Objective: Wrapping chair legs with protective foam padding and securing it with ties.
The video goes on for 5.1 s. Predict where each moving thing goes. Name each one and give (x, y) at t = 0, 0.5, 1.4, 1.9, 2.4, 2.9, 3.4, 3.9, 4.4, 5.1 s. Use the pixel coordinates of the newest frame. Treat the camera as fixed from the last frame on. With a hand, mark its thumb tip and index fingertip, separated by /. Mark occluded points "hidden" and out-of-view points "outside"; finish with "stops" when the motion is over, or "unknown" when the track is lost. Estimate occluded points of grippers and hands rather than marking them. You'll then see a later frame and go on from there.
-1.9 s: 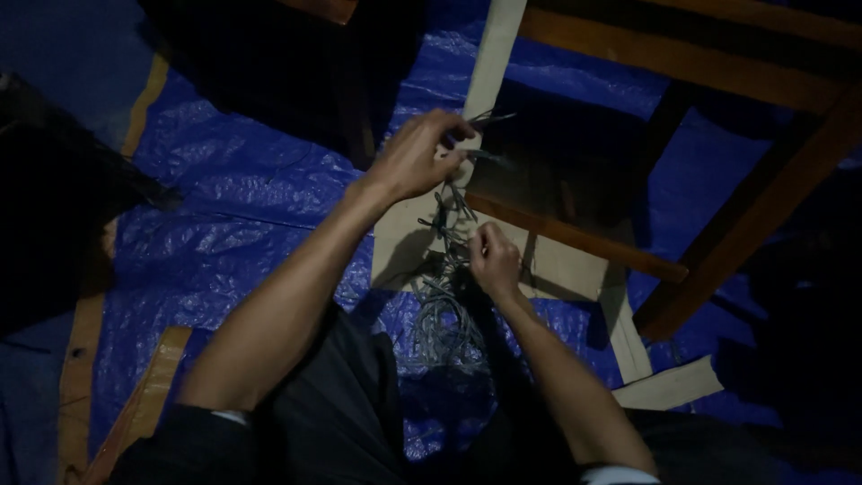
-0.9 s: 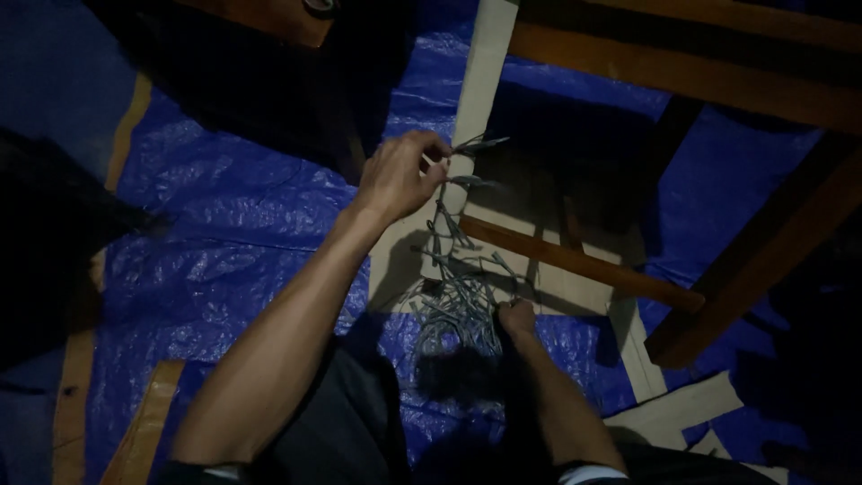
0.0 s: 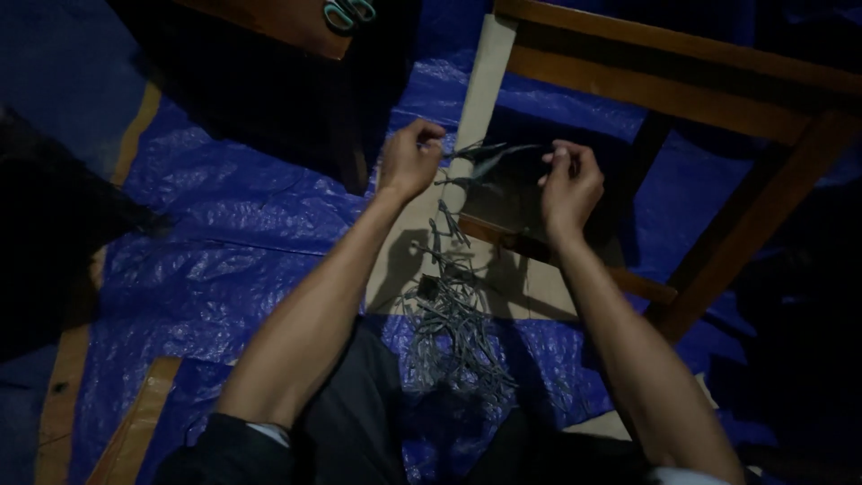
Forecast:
grey plastic tie: (504, 155) (489, 150) (478, 156) (476, 154) (465, 130) (469, 119) (462, 140) (469, 146) (462, 134) (473, 123)
left hand: (436, 140)/(438, 132) (454, 112)/(451, 116) (433, 119)/(436, 112) (448, 124)/(452, 112) (457, 140)/(462, 127) (466, 114)/(466, 98) (459, 138)/(458, 130) (464, 132)/(468, 140) (433, 114)/(432, 119) (471, 134)/(474, 125)
right hand: (560, 145)/(553, 144) (522, 128)/(519, 126) (510, 140)/(503, 138) (499, 143)/(490, 132) (475, 132)/(478, 124) (474, 130)/(471, 121) (478, 144)/(469, 127) (475, 154)/(472, 138) (486, 148)/(490, 149) (477, 124)/(484, 119)

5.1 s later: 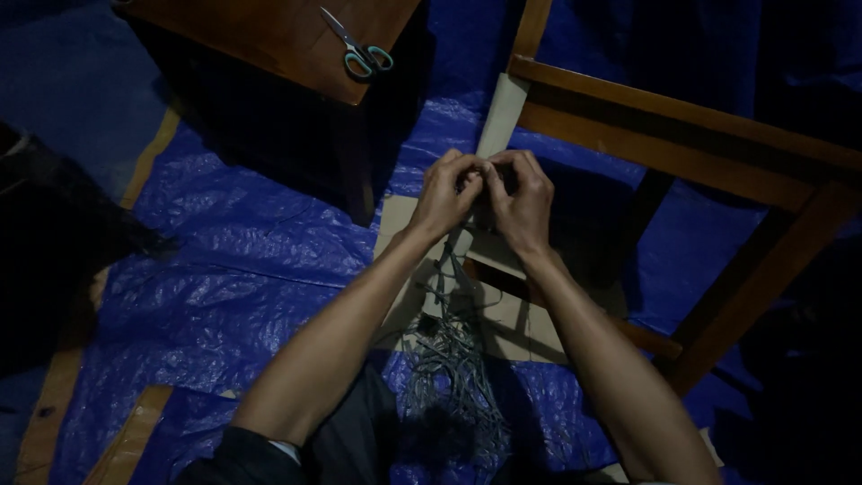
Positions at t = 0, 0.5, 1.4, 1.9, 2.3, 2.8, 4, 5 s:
left hand: (482, 174)/(485, 165) (479, 169)/(476, 163) (466, 168)/(458, 166) (474, 167)/(467, 162) (476, 164)/(479, 141) (476, 173)/(476, 162) (469, 166)/(461, 165) (479, 175)/(473, 169)

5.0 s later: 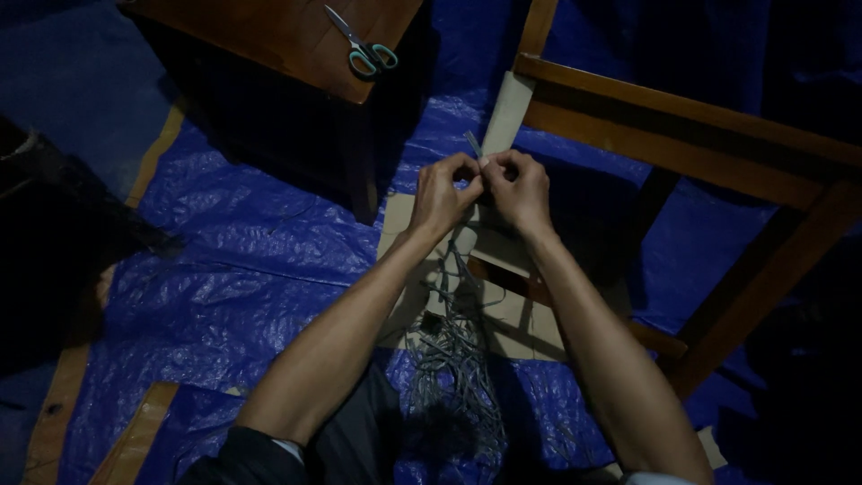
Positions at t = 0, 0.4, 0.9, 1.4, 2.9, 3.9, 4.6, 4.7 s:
grey plastic tie: (480, 156) (495, 168) (496, 170) (486, 167) stops
grey plastic tie: hidden hidden hidden hidden (464, 292) (518, 146) stops
left hand: (483, 173)/(477, 168) (473, 175)/(472, 168) (466, 166)/(460, 162) (471, 172)/(470, 147) (466, 197)/(463, 176) (477, 133)/(469, 132) (462, 115)/(466, 103) (461, 111)/(464, 100)
right hand: (488, 162)/(493, 160) (506, 161)/(516, 168) (516, 169)/(522, 176) (528, 256)/(526, 258) (463, 301)/(469, 296) (533, 147)/(539, 143) (525, 163)/(528, 164) (540, 160)/(543, 162)

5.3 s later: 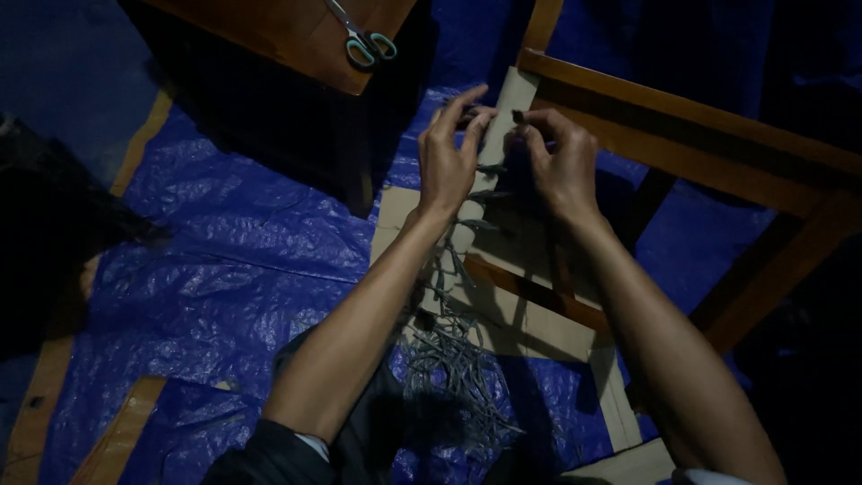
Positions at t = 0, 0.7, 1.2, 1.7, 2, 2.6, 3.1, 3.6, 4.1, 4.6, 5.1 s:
grey plastic tie: (496, 115) (494, 134) (497, 135) (497, 131) (493, 136) (503, 127) (496, 136) (498, 127) (497, 126) (504, 125) (495, 136)
left hand: (484, 117)/(486, 91) (491, 102)/(493, 70) (491, 140)/(482, 135) (490, 118)/(493, 129) (467, 111)/(470, 120) (496, 129)/(496, 122) (487, 122)/(488, 105) (487, 135)/(478, 133) (488, 112)/(483, 107) (481, 143)/(485, 128) (489, 139)/(489, 131)
right hand: (526, 129)/(519, 117) (512, 138)/(499, 129) (507, 158)/(508, 135) (511, 146)/(516, 139) (523, 156)/(529, 156) (510, 118)/(515, 116) (504, 138)/(511, 136) (506, 125)/(507, 125) (500, 134)/(500, 128) (496, 134)/(495, 140) (498, 140)/(506, 127)

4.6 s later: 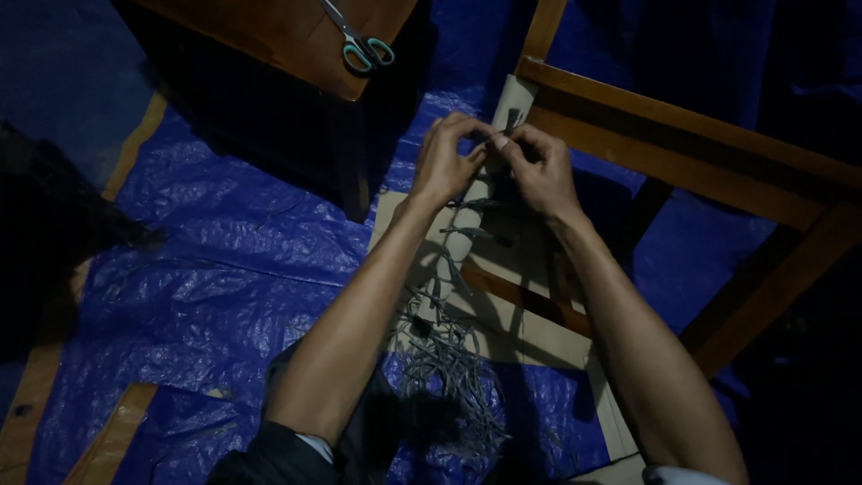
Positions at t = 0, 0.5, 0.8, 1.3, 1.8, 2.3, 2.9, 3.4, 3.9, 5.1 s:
grey plastic tie: (506, 129) (497, 140) (501, 141) (504, 143) (497, 144) (498, 149) (506, 125) stops
left hand: (483, 147)/(487, 132) (491, 143)/(491, 135) (492, 141)/(491, 135) (490, 139)/(498, 130) (484, 127)/(484, 123) (482, 123)/(483, 118) (554, 205)/(577, 190) outside outside (623, 336)/(630, 318)
right hand: (499, 139)/(497, 144) (500, 145)/(509, 132) (505, 144)/(513, 135) (509, 147)/(515, 137) (507, 154)/(516, 150) (514, 171)/(521, 163) (663, 325)/(660, 315) (692, 359)/(690, 350) (683, 370)/(678, 363) outside

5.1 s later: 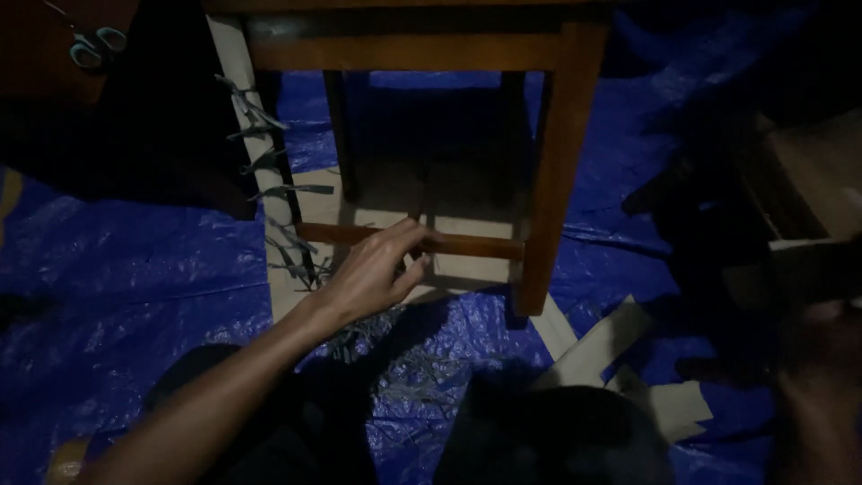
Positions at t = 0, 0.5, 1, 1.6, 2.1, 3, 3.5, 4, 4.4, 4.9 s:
flat beige padding strip: (797, 269) (471, 325) (549, 360) (618, 354) (642, 383) (642, 383) (642, 383) hidden hidden hidden
stack of beige padding strips: (799, 241) (799, 241) (799, 241) (799, 241) (799, 241) (683, 444) (579, 357) stops
creased beige padding strip: hidden hidden hidden hidden hidden outside (770, 460) (482, 282) (429, 269) (409, 235)
left hand: (429, 259)/(437, 238) (447, 253)/(493, 264) (513, 318)/(535, 309) (541, 371)/(557, 370) (520, 393)/(531, 385) (519, 375)/(524, 367) (540, 359)/(546, 360) (453, 255)/(447, 175) (357, 213)/(351, 193) (344, 218)/(323, 209)
right hand: (697, 246)/(706, 213) (491, 326)/(464, 300) (578, 334)/(570, 327) (613, 387)/(633, 378) (857, 300)/(807, 270) (631, 419)/(638, 414) (755, 465)/(759, 451) (473, 258)/(460, 258) (442, 243)/(417, 286) (477, 255)/(492, 239)

